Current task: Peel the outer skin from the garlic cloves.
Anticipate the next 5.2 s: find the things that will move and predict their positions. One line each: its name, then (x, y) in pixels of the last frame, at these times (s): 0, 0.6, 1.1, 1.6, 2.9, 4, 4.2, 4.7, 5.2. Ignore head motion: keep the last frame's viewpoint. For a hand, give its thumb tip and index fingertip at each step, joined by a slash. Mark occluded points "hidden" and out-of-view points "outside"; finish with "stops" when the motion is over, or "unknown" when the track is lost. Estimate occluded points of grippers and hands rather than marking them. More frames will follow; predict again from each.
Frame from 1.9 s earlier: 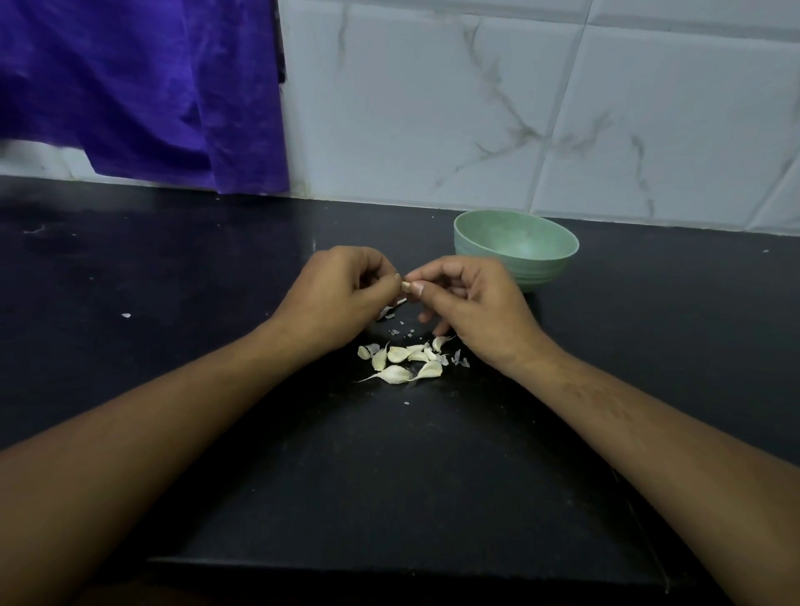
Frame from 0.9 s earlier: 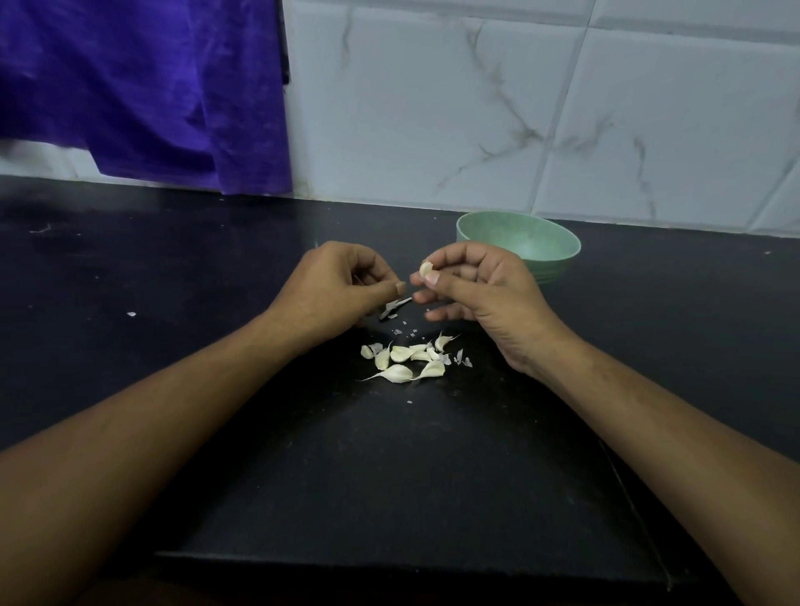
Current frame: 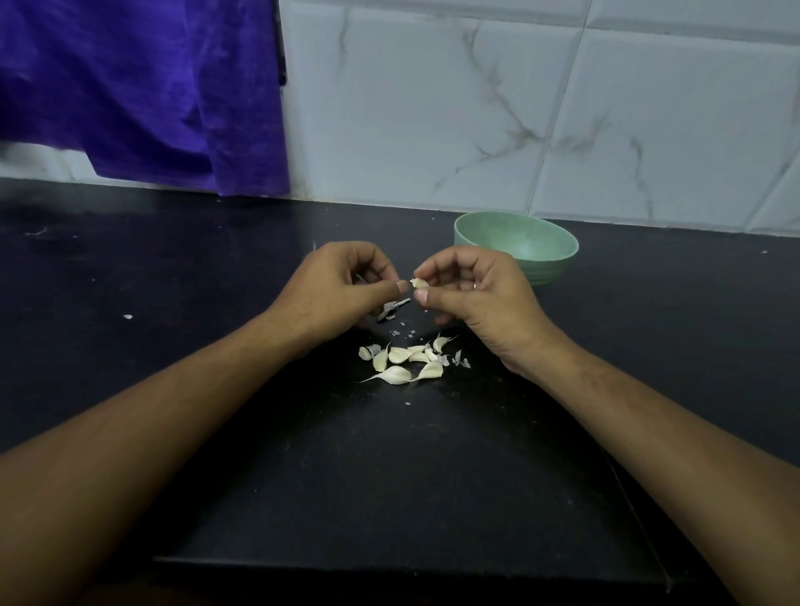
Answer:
left hand: (406, 285)/(393, 290) (405, 289)/(405, 298) (409, 281)/(407, 291) (404, 282)/(403, 292) (409, 274)/(405, 282) (405, 278)/(397, 288) (401, 280)/(396, 291) (400, 265)/(402, 279) (404, 279)/(405, 291)

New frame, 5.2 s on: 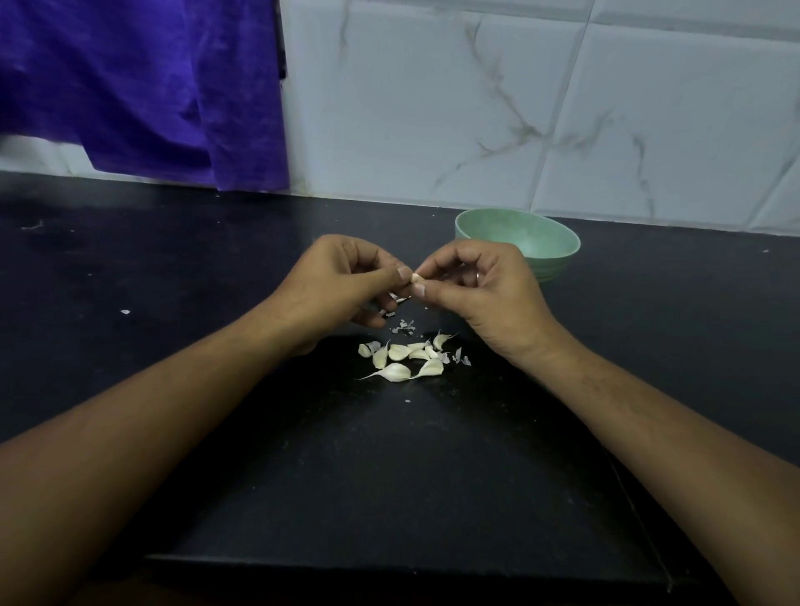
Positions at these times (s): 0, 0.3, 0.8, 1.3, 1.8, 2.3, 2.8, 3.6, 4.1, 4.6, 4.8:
small garlic clove: (416, 279) (414, 273) (413, 277) (412, 274) (420, 259) (430, 263) (418, 276) (417, 280) (416, 276) (417, 281) (415, 275)
left hand: (405, 275)/(405, 288) (402, 271)/(401, 285) (404, 276)/(404, 287) (403, 276)/(399, 289) (396, 271)/(391, 284) (383, 264)/(387, 284) (390, 285)/(397, 280) (406, 277)/(405, 284) stops
right hand: (416, 289)/(421, 280) (418, 283)/(415, 269) (424, 280)/(410, 265) (416, 283)/(404, 269) (427, 267)/(413, 256) (435, 267)/(434, 258) (422, 286)/(421, 272) (423, 287)/(421, 276) (423, 283)/(418, 272) (425, 285)/(418, 272) (424, 280)/(414, 265)

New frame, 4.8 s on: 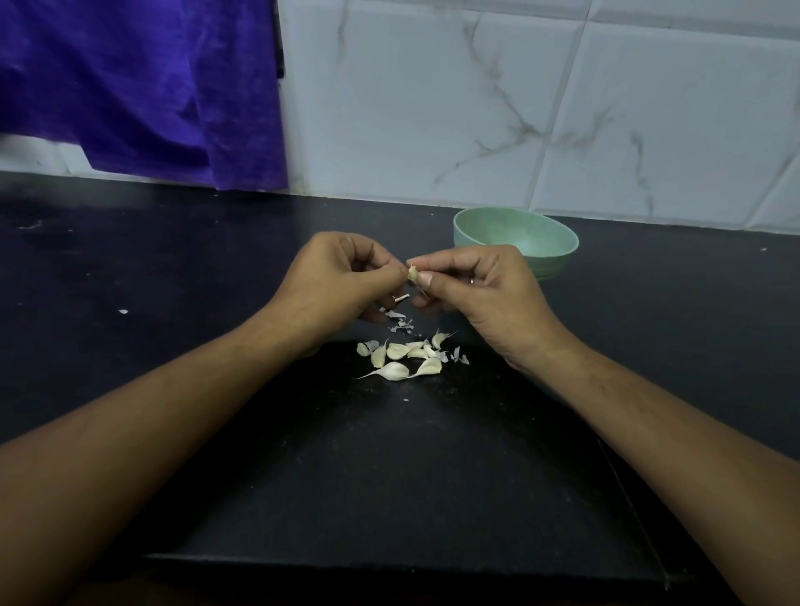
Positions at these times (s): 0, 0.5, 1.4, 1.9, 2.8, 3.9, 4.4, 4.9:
small garlic clove: (412, 274) (422, 252) (414, 271) (414, 279) (411, 270) (422, 269) (414, 281) (419, 273)

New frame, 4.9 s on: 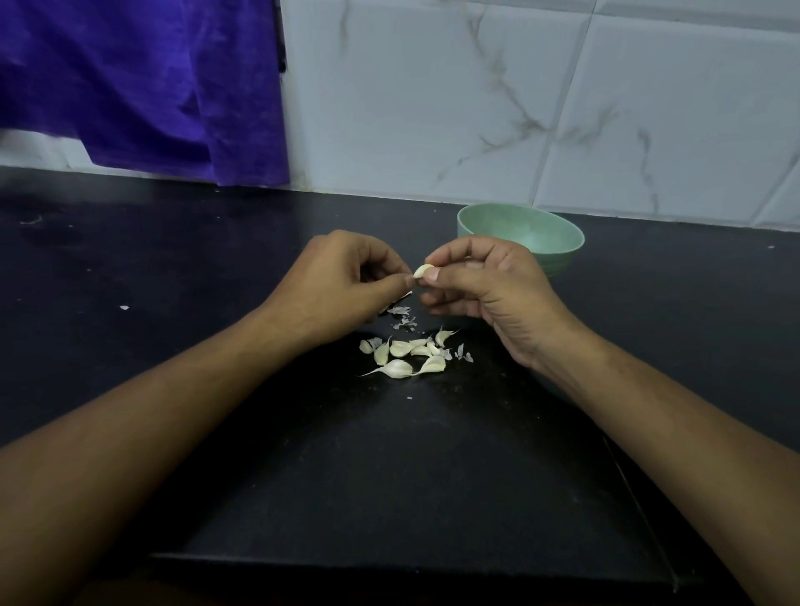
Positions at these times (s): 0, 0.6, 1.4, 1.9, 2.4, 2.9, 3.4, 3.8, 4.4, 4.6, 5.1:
small garlic clove: (422, 270) (416, 273) (408, 261) (427, 261) (422, 268) (426, 263) (429, 258) (423, 263) (422, 264) (420, 265) (419, 269)
left hand: (414, 275)/(408, 285) (402, 279)/(395, 294) (401, 264)/(410, 273) (411, 267)/(389, 293) (415, 275)/(381, 289) (411, 278)/(387, 284) (396, 276)/(396, 272) (404, 271)/(380, 278) (399, 261)/(383, 275) (406, 249)/(378, 280) (409, 262)/(406, 274)
right hand: (426, 280)/(429, 268) (421, 282)/(429, 275) (415, 271)/(409, 282) (429, 269)/(431, 262) (427, 272)/(427, 264) (430, 270)/(423, 261) (434, 264)/(429, 262) (430, 268)/(425, 266) (428, 268)/(426, 267) (426, 270)/(424, 269) (424, 274)/(422, 269)

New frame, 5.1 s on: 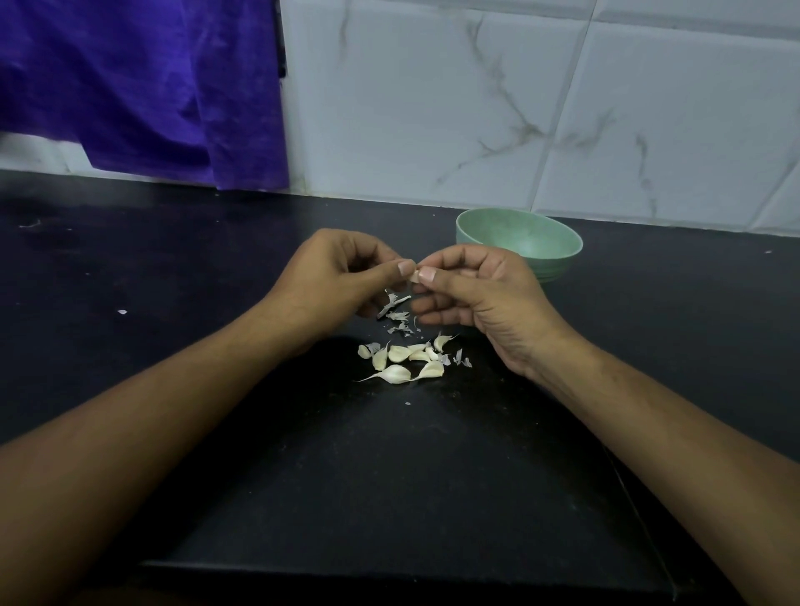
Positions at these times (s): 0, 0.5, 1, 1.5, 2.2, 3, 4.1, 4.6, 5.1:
small garlic clove: (418, 274) (420, 272) (418, 273) (420, 265) (413, 269) (434, 253) (429, 265) (417, 271) (421, 272)
left hand: (408, 267)/(404, 279) (409, 273)/(411, 280) (407, 276)/(408, 278) (409, 266)/(405, 275) (400, 267)/(399, 279) (394, 264)/(393, 281) (374, 263)/(396, 278) (416, 274)/(409, 276) (413, 278)/(407, 278)
right hand: (423, 278)/(421, 274) (431, 270)/(422, 270) (425, 277)/(425, 272) (427, 275)/(433, 269) (422, 276)/(419, 268) (439, 257)/(428, 240) (435, 268)/(433, 258) (426, 277)/(422, 272) (424, 288)/(423, 272)

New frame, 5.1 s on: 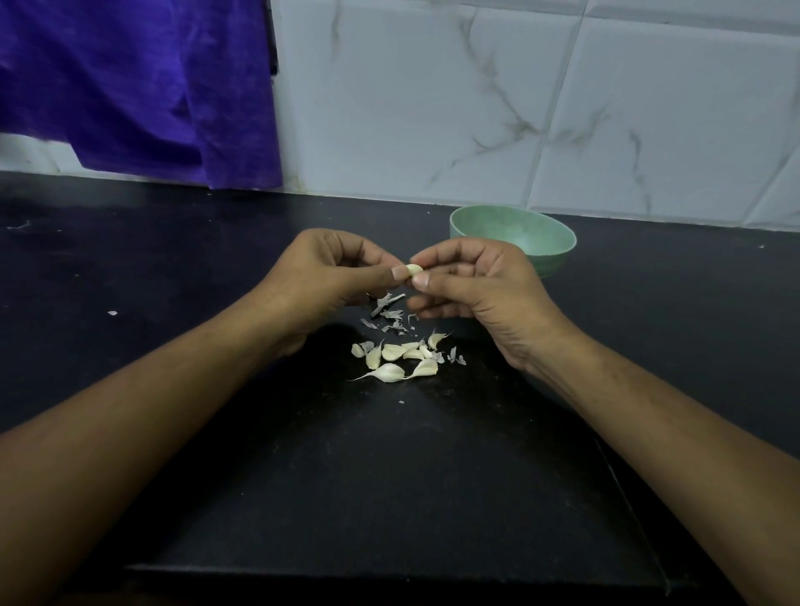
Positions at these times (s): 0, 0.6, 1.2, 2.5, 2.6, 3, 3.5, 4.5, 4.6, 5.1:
right hand: (417, 286)/(416, 271) (418, 285)/(422, 270) (416, 278)/(409, 274) (414, 283)/(409, 272) (417, 279)/(410, 269) (418, 273)/(406, 266) (421, 271)/(407, 263) (417, 270)/(410, 265) (418, 270)/(413, 265) (414, 280)/(410, 274)

